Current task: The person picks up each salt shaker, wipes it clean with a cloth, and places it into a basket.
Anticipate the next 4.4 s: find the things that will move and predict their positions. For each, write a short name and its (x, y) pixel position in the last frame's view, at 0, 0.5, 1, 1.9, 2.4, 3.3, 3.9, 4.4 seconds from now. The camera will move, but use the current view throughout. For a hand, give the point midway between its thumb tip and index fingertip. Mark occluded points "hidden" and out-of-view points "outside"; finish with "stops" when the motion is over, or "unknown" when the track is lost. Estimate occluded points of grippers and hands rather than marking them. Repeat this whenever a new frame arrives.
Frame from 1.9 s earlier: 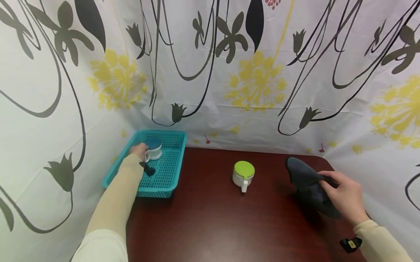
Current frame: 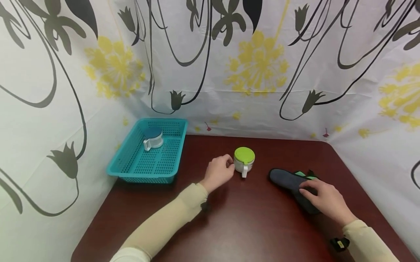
white shaker with green lid: (244, 160) (244, 160) (245, 160) (246, 167) (242, 170) (252, 166) (245, 164) (242, 164)
dark gray cloth: (294, 185) (295, 185) (295, 186) (294, 186) (300, 181) (279, 179) (264, 173) (258, 172)
left hand: (237, 164) (249, 171) (251, 165) (249, 168) (246, 172) (253, 170) (249, 170) (247, 168)
right hand: (304, 189) (305, 196) (303, 199) (303, 195) (313, 183) (292, 166) (275, 166) (261, 173)

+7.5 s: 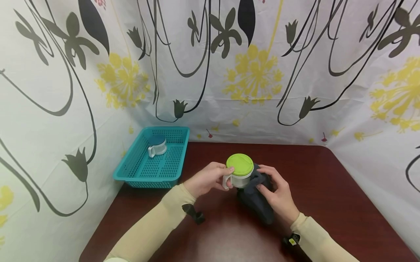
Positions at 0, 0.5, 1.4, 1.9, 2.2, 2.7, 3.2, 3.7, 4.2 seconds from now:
white shaker with green lid: (240, 170) (239, 174) (240, 174) (241, 174) (241, 180) (243, 184) (238, 183) (240, 183) (242, 189)
dark gray cloth: (256, 194) (259, 188) (259, 194) (260, 194) (262, 195) (264, 183) (261, 188) (264, 192) (266, 195)
left hand: (238, 174) (237, 178) (236, 177) (236, 179) (236, 181) (237, 185) (234, 184) (232, 184) (234, 188)
right hand: (261, 179) (261, 174) (262, 171) (264, 170) (264, 171) (263, 166) (256, 171) (259, 171) (257, 174)

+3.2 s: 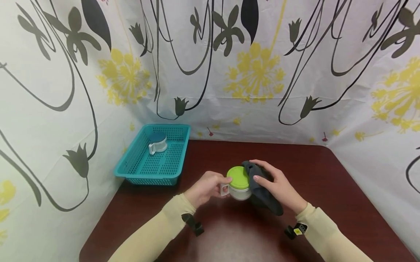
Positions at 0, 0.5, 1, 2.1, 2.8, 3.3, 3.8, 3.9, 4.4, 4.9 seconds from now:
white shaker with green lid: (239, 182) (241, 182) (242, 188) (242, 192) (243, 193) (245, 195) (247, 199) (249, 200) (248, 202) (247, 206)
dark gray cloth: (261, 187) (264, 191) (266, 194) (262, 184) (264, 193) (259, 179) (256, 181) stops
left hand: (234, 182) (233, 183) (235, 186) (236, 188) (236, 188) (239, 190) (240, 192) (240, 193) (239, 194) (239, 198)
right hand: (257, 169) (260, 169) (258, 173) (256, 171) (252, 175) (253, 169) (249, 175) (247, 179) (244, 186) (249, 175)

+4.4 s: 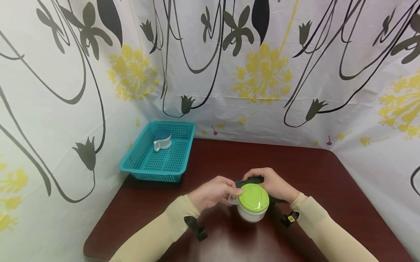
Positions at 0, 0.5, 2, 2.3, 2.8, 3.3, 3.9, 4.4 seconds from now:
white shaker with green lid: (253, 202) (251, 205) (240, 189) (236, 189) (236, 192) (239, 195) (240, 187) (239, 186)
dark gray cloth: (259, 183) (261, 184) (266, 185) (249, 184) (240, 184) (241, 184) (254, 179) (248, 182)
left hand: (244, 194) (244, 197) (232, 184) (233, 181) (237, 184) stops
right hand: (249, 185) (254, 175) (262, 169) (250, 179) (238, 190) (241, 190) (258, 184) (252, 187)

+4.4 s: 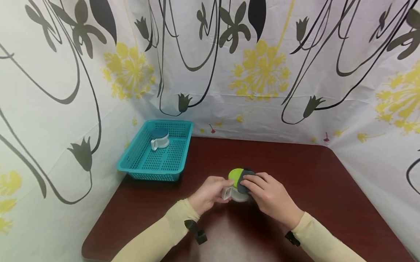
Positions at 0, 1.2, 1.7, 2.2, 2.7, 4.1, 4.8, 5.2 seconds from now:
dark gray cloth: (247, 180) (254, 174) (248, 176) (242, 182) (260, 194) (235, 177) (239, 174) (237, 172)
right hand: (250, 185) (259, 177) (251, 181) (243, 186) (250, 175) (235, 174) (237, 166) (236, 167)

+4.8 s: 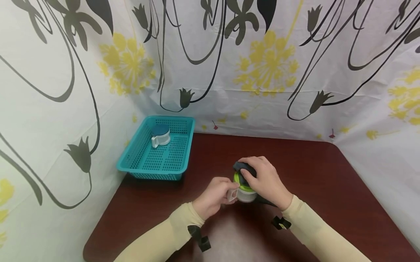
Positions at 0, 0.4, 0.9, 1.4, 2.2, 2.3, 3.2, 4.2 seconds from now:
white shaker with green lid: (245, 188) (242, 186) (238, 189) (240, 182) (244, 182) (246, 181) (218, 144) (181, 129)
dark gray cloth: (246, 175) (244, 173) (238, 173) (248, 171) (256, 176) (257, 175) (291, 172) (315, 177)
left hand: (241, 187) (237, 184) (235, 184) (237, 185) (240, 185) (240, 183) (210, 146) (176, 126)
right hand: (244, 166) (243, 167) (240, 178) (246, 166) (251, 164) (253, 163) (291, 153) (316, 156)

